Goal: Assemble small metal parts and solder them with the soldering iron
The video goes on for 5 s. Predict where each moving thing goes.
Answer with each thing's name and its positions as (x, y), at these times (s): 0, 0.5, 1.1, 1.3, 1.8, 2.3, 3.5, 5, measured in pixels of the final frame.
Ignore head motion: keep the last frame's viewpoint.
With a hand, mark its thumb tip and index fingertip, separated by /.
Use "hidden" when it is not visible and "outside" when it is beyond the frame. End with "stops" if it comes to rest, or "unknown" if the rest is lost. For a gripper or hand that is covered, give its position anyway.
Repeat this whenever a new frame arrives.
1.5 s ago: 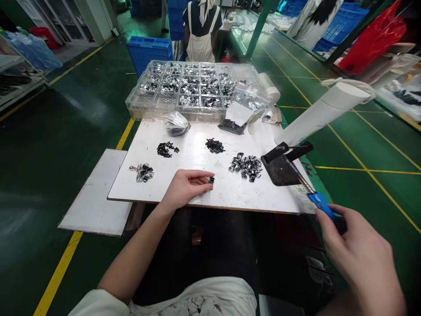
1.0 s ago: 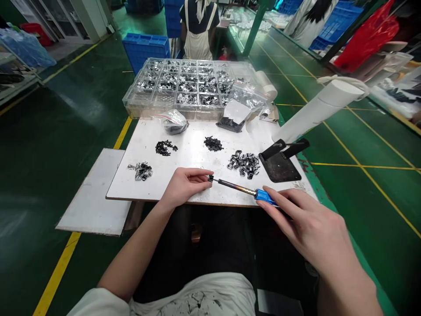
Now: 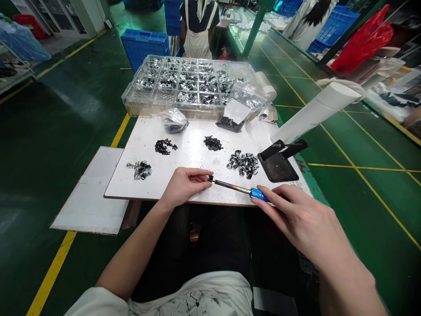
blue-handled soldering iron: (255, 193) (260, 192) (255, 192) (255, 192) (262, 193) (255, 197) (324, 196) (289, 170)
right hand: (258, 201)/(259, 188) (263, 201)/(264, 186) (259, 200)/(260, 186) (258, 200)/(260, 188) (265, 202)/(269, 188) (259, 206)/(264, 193) (319, 202)/(328, 201) (216, 191)/(211, 183)

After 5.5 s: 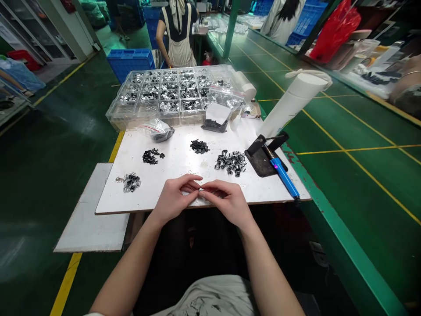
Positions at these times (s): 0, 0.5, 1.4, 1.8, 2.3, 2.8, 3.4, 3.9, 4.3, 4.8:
small black and silver clip assembly: (199, 189) (200, 189) hidden hidden hidden (134, 182) hidden hidden hidden hidden
tiny black pin: hidden hidden hidden (161, 159) (178, 162) hidden hidden hidden hidden hidden
left hand: (201, 192)/(202, 181) (200, 190)/(203, 178) (209, 215)/(204, 215) (210, 212)/(203, 213) (162, 184)/(165, 186) (139, 179)/(141, 178) (138, 176)/(141, 180) (173, 185)/(178, 186) (185, 190)/(186, 181) (190, 186)/(190, 184)
right hand: (200, 193)/(199, 188) (199, 194)/(199, 186) (171, 163)/(170, 161) (165, 158)/(162, 164) (179, 163)/(179, 164) (199, 177)/(198, 178) (199, 178)/(195, 176) (200, 177)/(195, 175) (205, 174)/(201, 175) (202, 180)/(199, 184)

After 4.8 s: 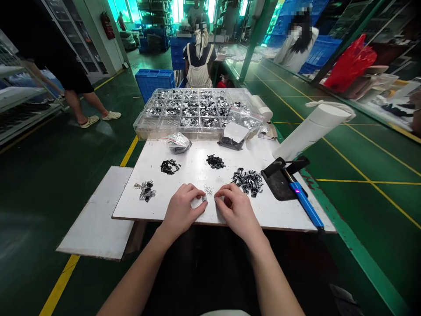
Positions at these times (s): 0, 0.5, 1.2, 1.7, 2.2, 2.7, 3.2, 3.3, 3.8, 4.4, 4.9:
right hand: (218, 196)/(214, 200) (211, 190)/(210, 188) (213, 190)/(207, 187) (213, 191)/(209, 190) (213, 191)/(209, 188) (209, 189)/(208, 188) (206, 189)/(204, 188) (206, 189)/(204, 188) (208, 189)/(208, 189) (209, 190)/(208, 190) (209, 188)/(210, 187)

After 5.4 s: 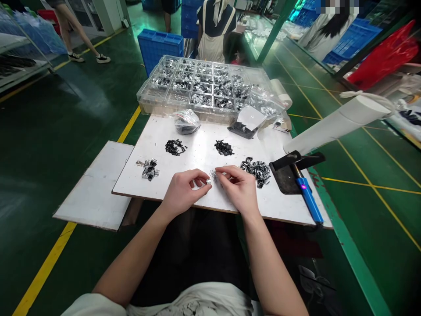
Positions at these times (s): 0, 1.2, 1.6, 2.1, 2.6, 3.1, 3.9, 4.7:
right hand: (218, 173)/(214, 172) (220, 176)/(217, 177) (215, 185)/(215, 183) (215, 181)/(213, 179) (214, 182)/(211, 178) (214, 183)/(212, 179) (215, 188)/(209, 181) (218, 189)/(209, 187)

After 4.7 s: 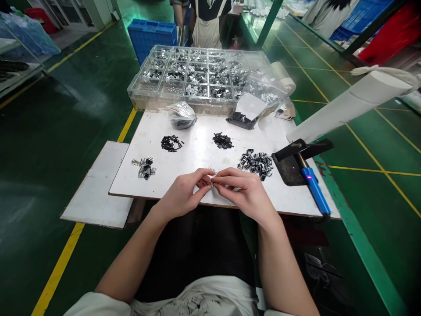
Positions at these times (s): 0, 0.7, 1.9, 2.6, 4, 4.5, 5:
small silver metal bracket: (212, 181) (215, 185) (212, 197) (213, 183) (206, 179) (207, 179) (209, 180)
tiny black pin: hidden hidden (223, 178) hidden (223, 180) (215, 178) (214, 179)
left hand: (210, 188)/(217, 177) (213, 186)/(219, 183) (210, 196)/(212, 199) (211, 185)/(217, 180) (212, 188)/(208, 175) (212, 188)/(211, 173) (211, 186)/(212, 177)
right hand: (216, 185)/(207, 183) (219, 190)/(212, 185) (217, 198)/(214, 198) (214, 191)/(211, 183) (225, 179)/(223, 183) (217, 182)/(216, 179) (217, 182)/(215, 179)

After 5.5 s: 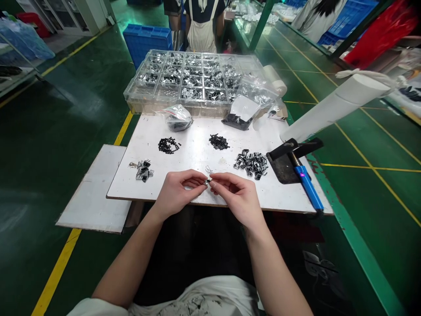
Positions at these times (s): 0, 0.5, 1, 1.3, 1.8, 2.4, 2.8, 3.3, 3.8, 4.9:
left hand: (208, 186)/(209, 181) (205, 186)/(213, 184) (206, 188)/(214, 188) (207, 189)/(215, 188) (207, 189)/(215, 189) (208, 190)/(216, 187) (207, 189)/(216, 186) (209, 191)/(217, 188) (208, 188)/(216, 186) (209, 189)/(212, 180)
right hand: (210, 183)/(209, 177) (209, 189)/(211, 181) (209, 191)/(207, 185) (210, 190)/(208, 186) (210, 191)/(208, 185) (212, 191)/(212, 185) (211, 188)/(210, 184) (213, 189)/(212, 186) (214, 189)/(215, 185) (211, 187)/(211, 181)

